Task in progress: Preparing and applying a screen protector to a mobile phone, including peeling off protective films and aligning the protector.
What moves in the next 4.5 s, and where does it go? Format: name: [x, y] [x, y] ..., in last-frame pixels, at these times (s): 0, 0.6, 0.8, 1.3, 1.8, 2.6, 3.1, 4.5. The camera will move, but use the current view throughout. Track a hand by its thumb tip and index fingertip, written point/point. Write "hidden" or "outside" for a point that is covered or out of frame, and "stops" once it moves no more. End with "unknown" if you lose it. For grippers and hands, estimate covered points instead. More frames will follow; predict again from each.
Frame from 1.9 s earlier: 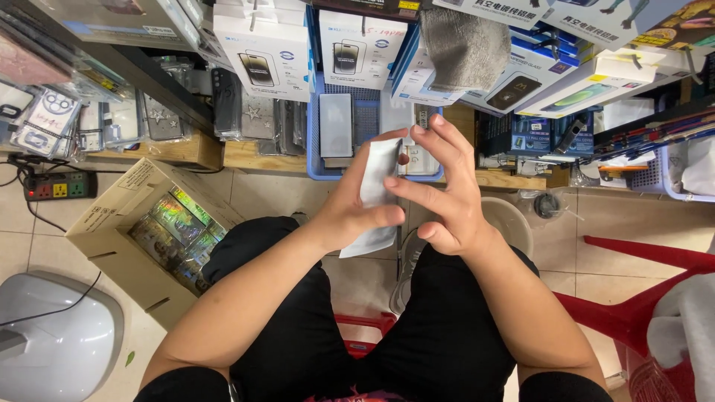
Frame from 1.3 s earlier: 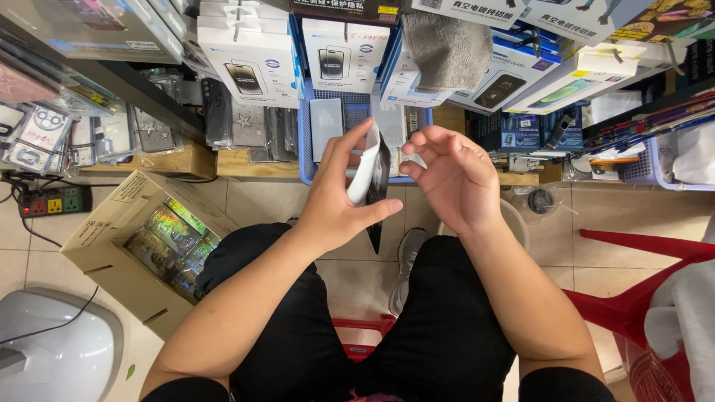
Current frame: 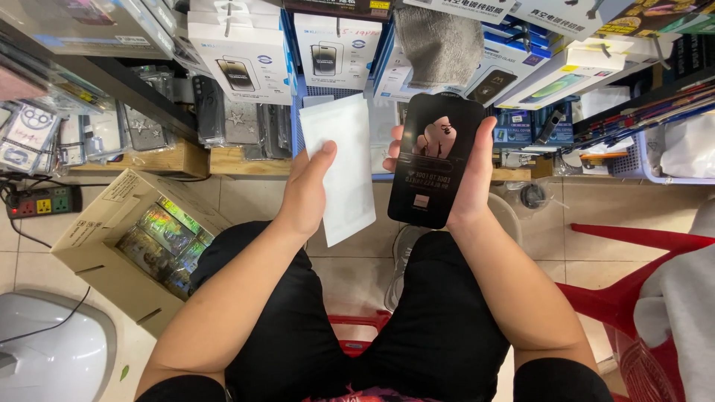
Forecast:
white paper sleeve: [341, 170] [349, 171] [351, 172] [349, 172] [354, 181] [366, 182] [356, 199] [343, 231]
black glass screen protector: [436, 160] [435, 163] [435, 163] [434, 164] [435, 169] [427, 167] [452, 139] [470, 150]
left hand: [341, 136]/[347, 127] [341, 141]/[355, 138] [342, 142]/[354, 141] [343, 143]/[353, 146] [354, 150]/[356, 154] [367, 174]/[375, 153] [369, 166]/[370, 167] [329, 241]/[329, 240]
right hand: [496, 110]/[438, 143] [497, 114]/[436, 149] [497, 110]/[436, 147] [490, 115]/[424, 110] [500, 130]/[442, 141] [477, 140]/[430, 96] [526, 118]/[490, 93] [506, 121]/[501, 106]

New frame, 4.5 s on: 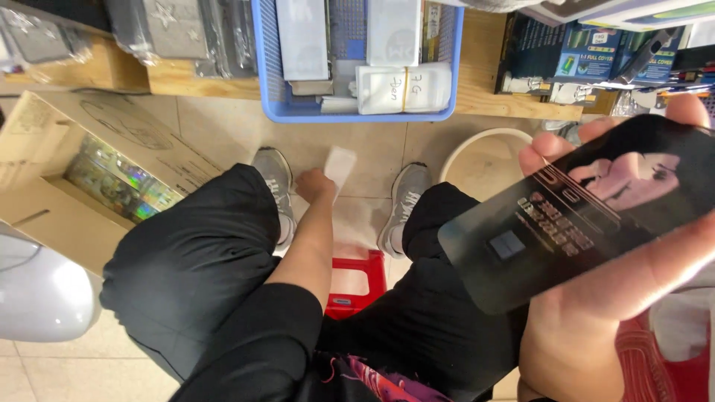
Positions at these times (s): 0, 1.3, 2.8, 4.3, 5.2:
white paper sleeve: [338, 169] [382, 190] [332, 224] [341, 249] [349, 251]
black glass screen protector: [581, 212] [506, 231] [489, 163] [489, 214] [392, 183]
left hand: [321, 181]/[322, 179] [375, 205]/[377, 166] [354, 206]/[376, 211] [377, 234]/[395, 235] [349, 186]/[354, 180]
right hand: outside/[678, 119] outside/[551, 79] [699, 171]/[644, 104] [664, 225]/[707, 148] [420, 208]/[428, 140]

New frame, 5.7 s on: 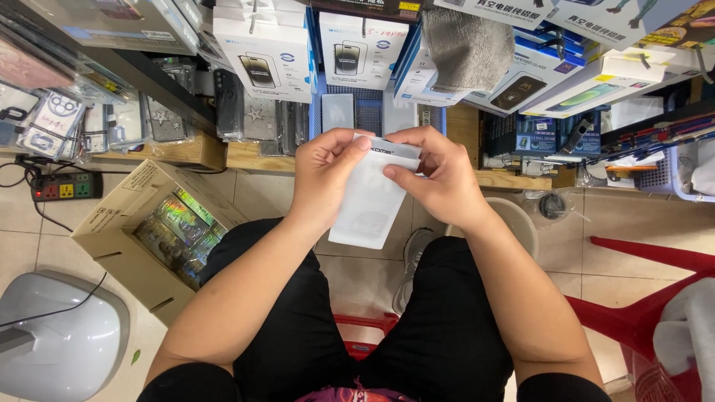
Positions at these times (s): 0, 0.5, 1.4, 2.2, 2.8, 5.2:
white paper sleeve: [372, 194] [379, 190] [334, 165] [389, 180] [347, 159] [332, 119]
left hand: [366, 138]/[370, 132] [390, 166]/[385, 156] [264, 86]/[294, 101] [391, 156]/[369, 173] [309, 95]/[329, 115] [371, 338]/[362, 352]
right hand: [390, 171]/[390, 140] [399, 161]/[397, 143] [338, 227]/[342, 243] [421, 138]/[413, 141] [365, 173]/[360, 177] [391, 124]/[417, 117]

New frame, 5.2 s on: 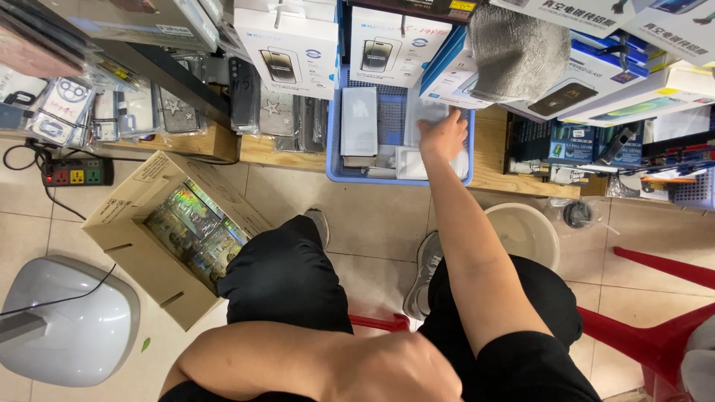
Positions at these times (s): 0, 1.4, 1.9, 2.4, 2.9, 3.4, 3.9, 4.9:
white paper sleeve: [427, 116] [437, 197] [415, 216] [417, 208] [463, 293] [465, 285] [460, 295] [449, 328]
black glass screen protector: hidden hidden [423, 148] [428, 130] [494, 216] [514, 191] [513, 196] [481, 232]
left hand: outside [385, 156]/[429, 139] [421, 195]/[469, 191] [430, 192]/[469, 193] [493, 273]/[516, 265] [494, 252]/[521, 244] [477, 259]/[525, 259] [466, 199]/[535, 240]
right hand: [420, 123]/[449, 117] [437, 224]/[427, 235] [391, 263]/[391, 270] [412, 252]/[395, 242] [545, 241]/[477, 170] [588, 160]/[503, 139] [588, 165]/[489, 148] [588, 139]/[496, 134]

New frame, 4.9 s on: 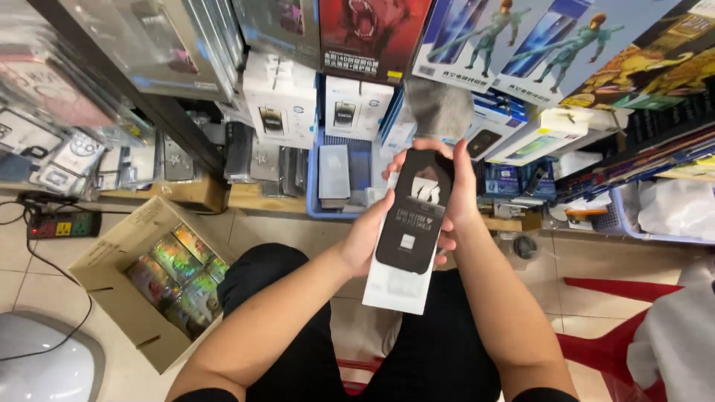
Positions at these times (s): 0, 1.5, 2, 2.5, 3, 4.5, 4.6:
white paper sleeve: [398, 281] [350, 128] [354, 141] [357, 151] [352, 146] [369, 170] [372, 168]
black glass screen protector: [414, 211] [365, 187] [369, 200] [376, 204] [372, 202] [382, 221] [382, 221]
left hand: [398, 182]/[448, 210] [338, 133]/[391, 144] [347, 147]/[399, 156] [358, 157]/[401, 165] [346, 145]/[403, 160] [376, 177]/[410, 185] [374, 173]/[413, 186]
right hand: [465, 141]/[415, 144] [380, 271]/[349, 217] [380, 256]/[352, 216] [410, 213]/[398, 157] [372, 256]/[347, 213] [400, 224]/[381, 173] [407, 217]/[390, 165]

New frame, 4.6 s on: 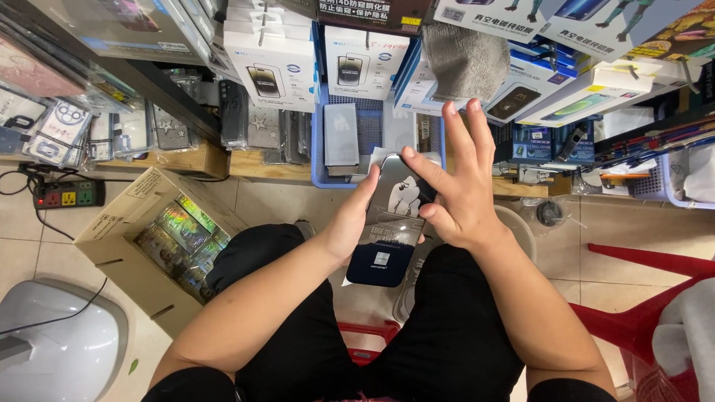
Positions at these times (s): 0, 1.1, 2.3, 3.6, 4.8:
white paper sleeve: [379, 155] [352, 269] [355, 265] [344, 212] [351, 223]
black glass screen protector: [391, 220] [377, 198] [386, 204] [315, 149] [329, 161]
left hand: [381, 164]/[429, 175] [343, 133]/[401, 143] [360, 142]/[411, 149] [260, 111]/[312, 91] [266, 119]/[313, 92]
right hand: [421, 220]/[402, 151] [377, 268]/[344, 215] [418, 194]/[418, 124] [413, 252]/[371, 193] [396, 276]/[375, 211]

